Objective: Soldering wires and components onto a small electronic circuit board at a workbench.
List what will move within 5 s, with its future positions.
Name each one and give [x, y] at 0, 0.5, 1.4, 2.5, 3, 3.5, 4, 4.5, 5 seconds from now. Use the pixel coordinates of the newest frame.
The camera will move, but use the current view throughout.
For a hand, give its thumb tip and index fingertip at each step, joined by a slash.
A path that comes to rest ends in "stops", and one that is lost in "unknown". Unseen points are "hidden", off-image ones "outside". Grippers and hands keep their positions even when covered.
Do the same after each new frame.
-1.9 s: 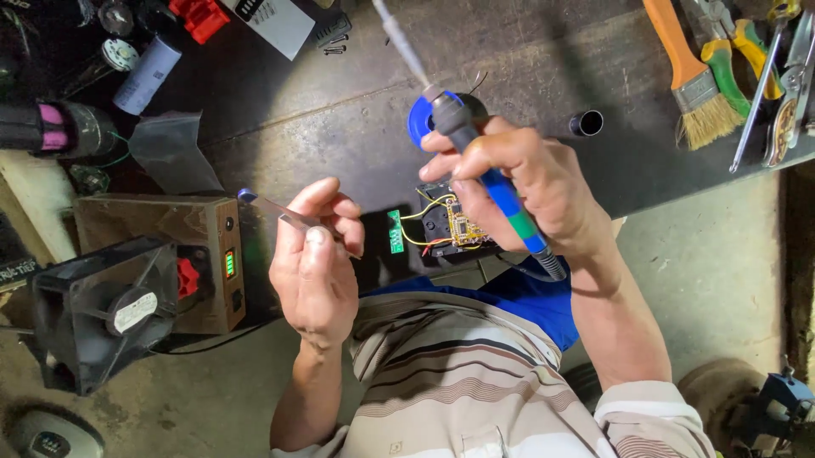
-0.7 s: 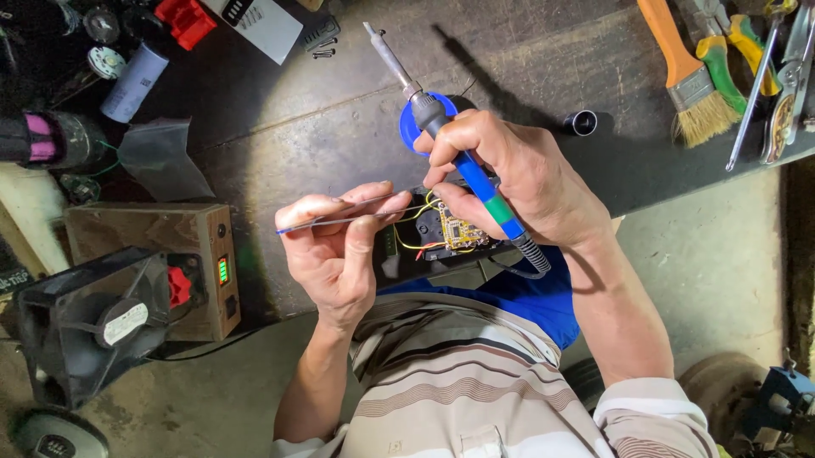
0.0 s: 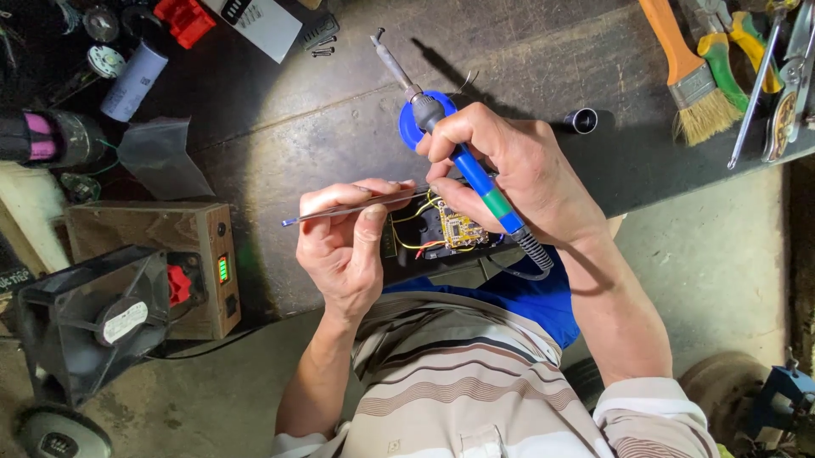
blue soldering iron: [450, 140] [452, 142] [457, 144] [456, 148] [468, 142] [476, 140] [508, 139] [667, 163] [661, 137]
right hand: [428, 171]/[440, 153] [421, 179]/[438, 159] [428, 184]/[446, 160] [426, 181]/[438, 164] [433, 179]/[455, 157] [437, 179]/[461, 151] [474, 167]/[496, 147] [666, 151]/[588, 150] [699, 119]/[659, 114]

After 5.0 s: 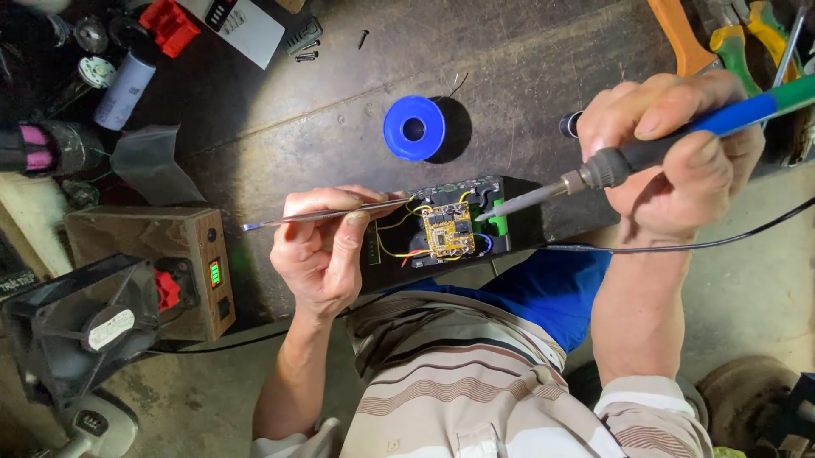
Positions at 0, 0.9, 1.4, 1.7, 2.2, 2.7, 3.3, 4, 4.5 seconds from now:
blue soldering iron: [649, 153] [566, 140] stops
metal tweezers: [327, 214] [357, 187] [370, 191] [372, 190] [369, 191] [357, 190] [365, 202] [376, 204] [379, 207]
left hand: [358, 212]/[352, 207] [383, 190]/[384, 193] [387, 191]/[386, 189] [391, 190]/[387, 190] [390, 190]/[397, 184] [394, 189]/[407, 181] [395, 192]/[384, 199] [407, 191]/[416, 193] [408, 194]/[418, 192]
right hand: [688, 137]/[650, 127] [566, 163]/[572, 119] [553, 166]/[560, 132] [545, 159]/[559, 123] stops

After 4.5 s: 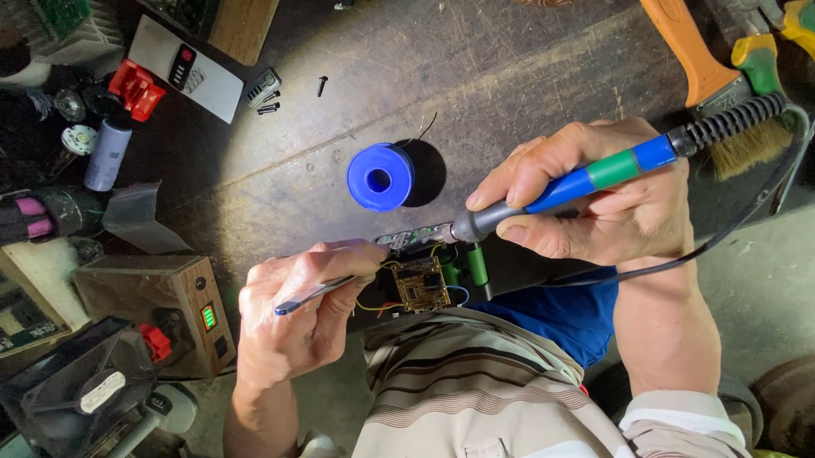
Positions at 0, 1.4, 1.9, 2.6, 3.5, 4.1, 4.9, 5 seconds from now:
blue soldering iron: [522, 209] [608, 104] [661, 86] [718, 75] [742, 82] [754, 71] stops
metal tweezers: [326, 288] [326, 286] [333, 288] [339, 279] [347, 270] [347, 274] [343, 285] [343, 286]
left hand: [356, 272]/[372, 264] [351, 277]/[370, 269] [350, 278]/[369, 267] [343, 279]/[363, 273] [334, 284]/[341, 286] [332, 280]/[343, 284] [332, 282]/[350, 274] [332, 283]/[350, 276]
right hand: [499, 230]/[516, 195] [598, 111]/[643, 73] [683, 100]/[681, 72] [740, 104]/[711, 100] [772, 106]/[779, 63] [788, 106]/[767, 74] [800, 118]/[703, 97] [791, 119]/[706, 96]

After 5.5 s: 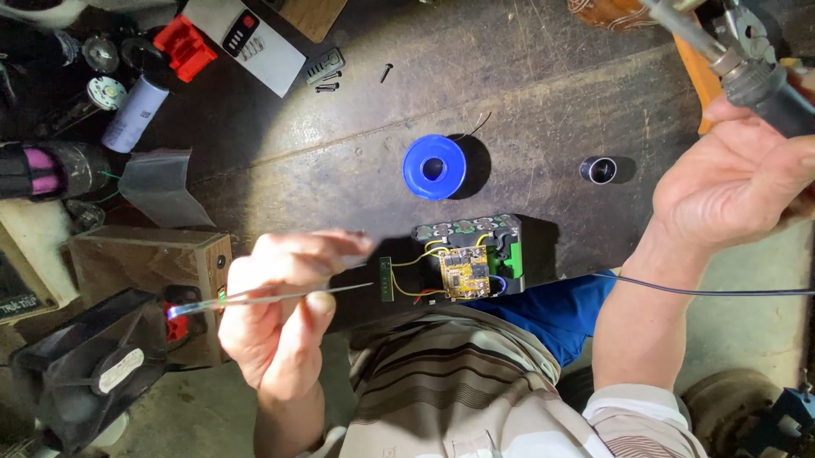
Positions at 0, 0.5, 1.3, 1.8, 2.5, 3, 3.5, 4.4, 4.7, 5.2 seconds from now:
blue soldering iron: [787, 109] [729, 203] [653, 307] [587, 273] [554, 255] [550, 254] [551, 253] [547, 260] [541, 264] [541, 269]
metal tweezers: [270, 298] [340, 219] [323, 234] stops
battery pack with circuit board and wires: [469, 265] [469, 265] [448, 262] [447, 261] [456, 274] [455, 276] [454, 280] [451, 275] stops
left hand: [316, 304]/[331, 288] [334, 230]/[322, 203] [432, 302]/[379, 281] [451, 326]/[444, 329] [444, 329]/[457, 327] [442, 335]/[450, 334] [451, 333]/[445, 341] [438, 334]/[435, 331] stops
right hand: [814, 153]/[803, 116] [780, 309]/[715, 206] [573, 333]/[626, 337] [509, 305]/[560, 300] [490, 294]/[531, 291] [486, 292]/[529, 292] [481, 289]/[535, 292] [487, 289]/[531, 298] [482, 289]/[528, 304] [485, 289]/[527, 308]

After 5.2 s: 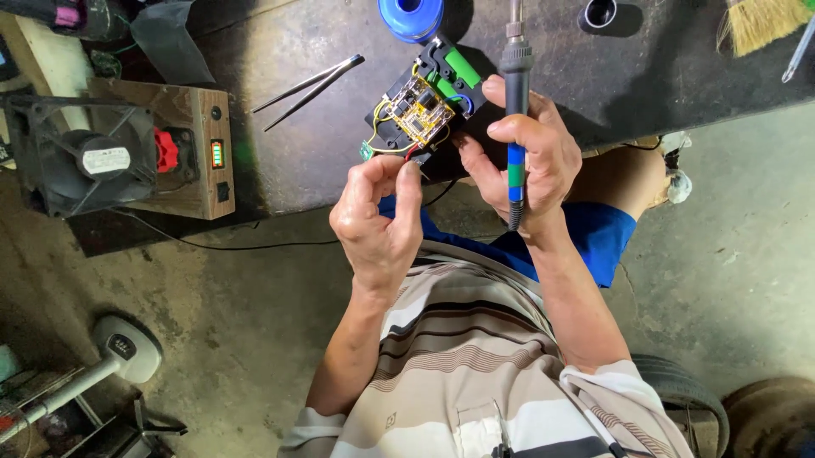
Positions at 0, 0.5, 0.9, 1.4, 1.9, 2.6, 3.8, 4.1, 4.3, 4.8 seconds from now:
blue soldering iron: [517, 92] [554, 96] [609, 193] [553, 260] [498, 261] [485, 253] [483, 245] stops
metal tweezers: [312, 89] [312, 89] [307, 72] [281, 207] [331, 218] [352, 212] [355, 209] [355, 208] [355, 212] [360, 218]
left hand: [409, 168]/[401, 168] [307, 163]/[303, 155] [290, 91]/[285, 83] [294, 214]/[280, 178] [334, 220]/[344, 207] [365, 198]/[368, 189] [371, 194]/[372, 182] [372, 194]/[374, 183] [373, 194]/[375, 183] [379, 196]/[387, 183]
right hand: [462, 130]/[498, 131] [492, 148]/[535, 137] [676, 292]/[628, 195] [561, 325]/[562, 280] [482, 275]/[494, 261] [475, 261]/[478, 258] [474, 248]/[475, 244] [471, 251]/[475, 248] [472, 250]/[476, 247] [481, 251]/[482, 248]

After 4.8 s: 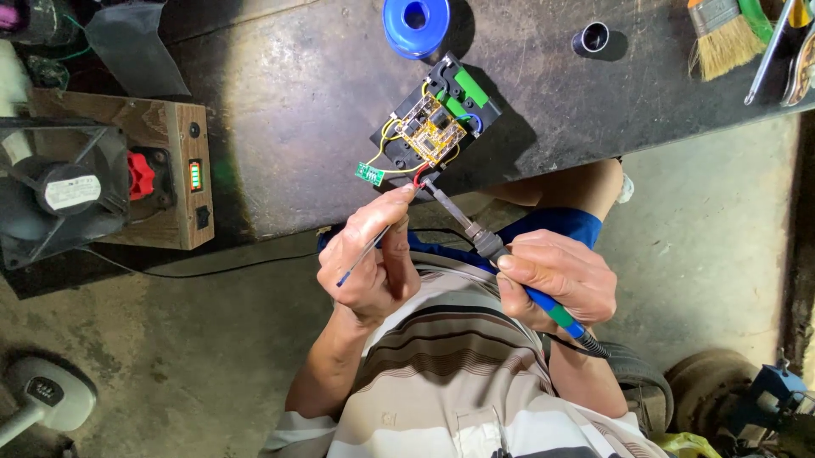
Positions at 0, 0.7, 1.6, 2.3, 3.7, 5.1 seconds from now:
metal tweezers: [372, 243] [378, 242] [380, 236] [374, 228] [393, 217] [396, 214]
left hand: [401, 221]/[409, 208] [403, 220]/[414, 206] [403, 215]/[414, 202] [400, 211]/[409, 197] [409, 205]/[424, 192] [413, 204]/[428, 192]

